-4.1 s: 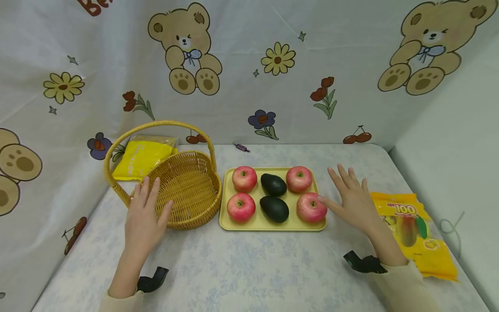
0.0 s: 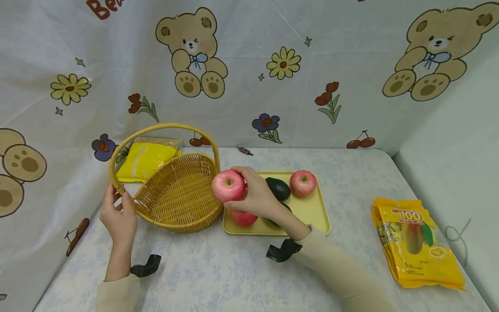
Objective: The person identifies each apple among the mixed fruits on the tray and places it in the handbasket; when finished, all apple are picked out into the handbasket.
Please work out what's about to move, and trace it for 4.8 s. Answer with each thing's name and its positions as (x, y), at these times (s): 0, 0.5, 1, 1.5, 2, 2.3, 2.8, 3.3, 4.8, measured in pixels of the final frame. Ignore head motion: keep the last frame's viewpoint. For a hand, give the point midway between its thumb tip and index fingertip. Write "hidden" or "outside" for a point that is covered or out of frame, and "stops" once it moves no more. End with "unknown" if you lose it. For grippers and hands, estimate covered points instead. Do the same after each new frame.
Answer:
red apple: (228, 186) (182, 183) (174, 183) (172, 186) stops
right hand: (230, 187) (184, 183) (177, 185) (174, 189) (174, 186) (175, 185) (175, 185) (174, 182) (280, 183)

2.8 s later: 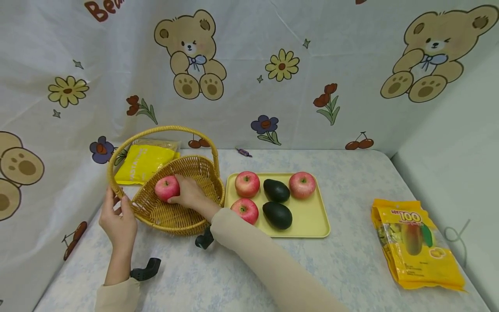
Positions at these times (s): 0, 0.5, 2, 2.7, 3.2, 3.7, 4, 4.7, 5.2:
right hand: (173, 187) (173, 184) (279, 184) (314, 173) (313, 179) (308, 183) (307, 183) (308, 183) (301, 176)

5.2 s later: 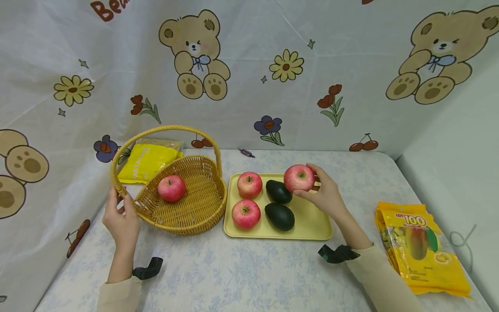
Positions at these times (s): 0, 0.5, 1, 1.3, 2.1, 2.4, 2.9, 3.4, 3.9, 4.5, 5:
red apple: (299, 179) (270, 183) (230, 191) (209, 194) (175, 203) (171, 207) stops
right hand: (304, 178) (274, 182) (233, 190) (211, 192) (178, 203) (174, 207) (172, 207) (171, 206) (189, 198) (246, 174) (256, 171)

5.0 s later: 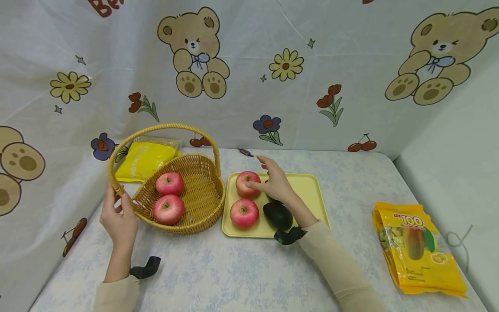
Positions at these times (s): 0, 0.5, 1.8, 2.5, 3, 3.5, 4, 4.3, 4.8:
red apple: (248, 184) (248, 184) (248, 184) (249, 182) (243, 174) (205, 183) (191, 179) stops
right hand: (255, 171) (256, 174) (252, 183) (252, 180) (246, 173) (209, 182) (195, 176) stops

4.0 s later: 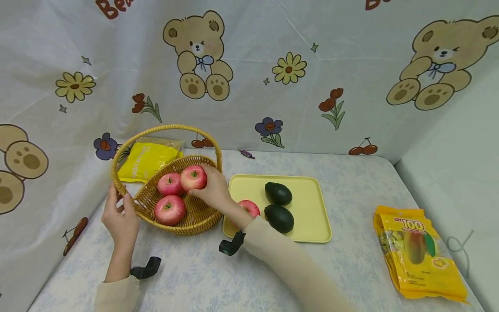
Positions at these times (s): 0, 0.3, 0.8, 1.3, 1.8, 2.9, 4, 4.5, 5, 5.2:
right hand: (197, 177) (197, 175) (198, 175) (198, 177) (198, 177) (208, 179) (265, 189) (260, 196) (256, 203) (254, 206)

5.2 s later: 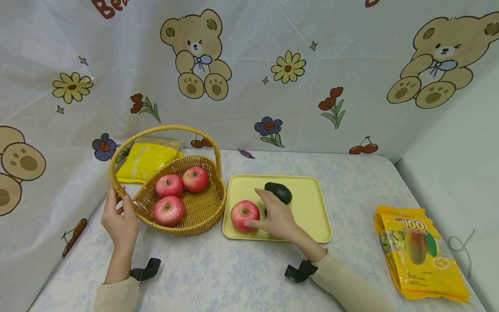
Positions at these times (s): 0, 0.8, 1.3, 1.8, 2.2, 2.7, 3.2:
red apple: (245, 216) (245, 216) (246, 213) (229, 192) (203, 188) (198, 195) (197, 197)
right hand: (254, 207) (249, 216) (250, 213) (233, 193) (208, 188) (203, 196) (202, 200)

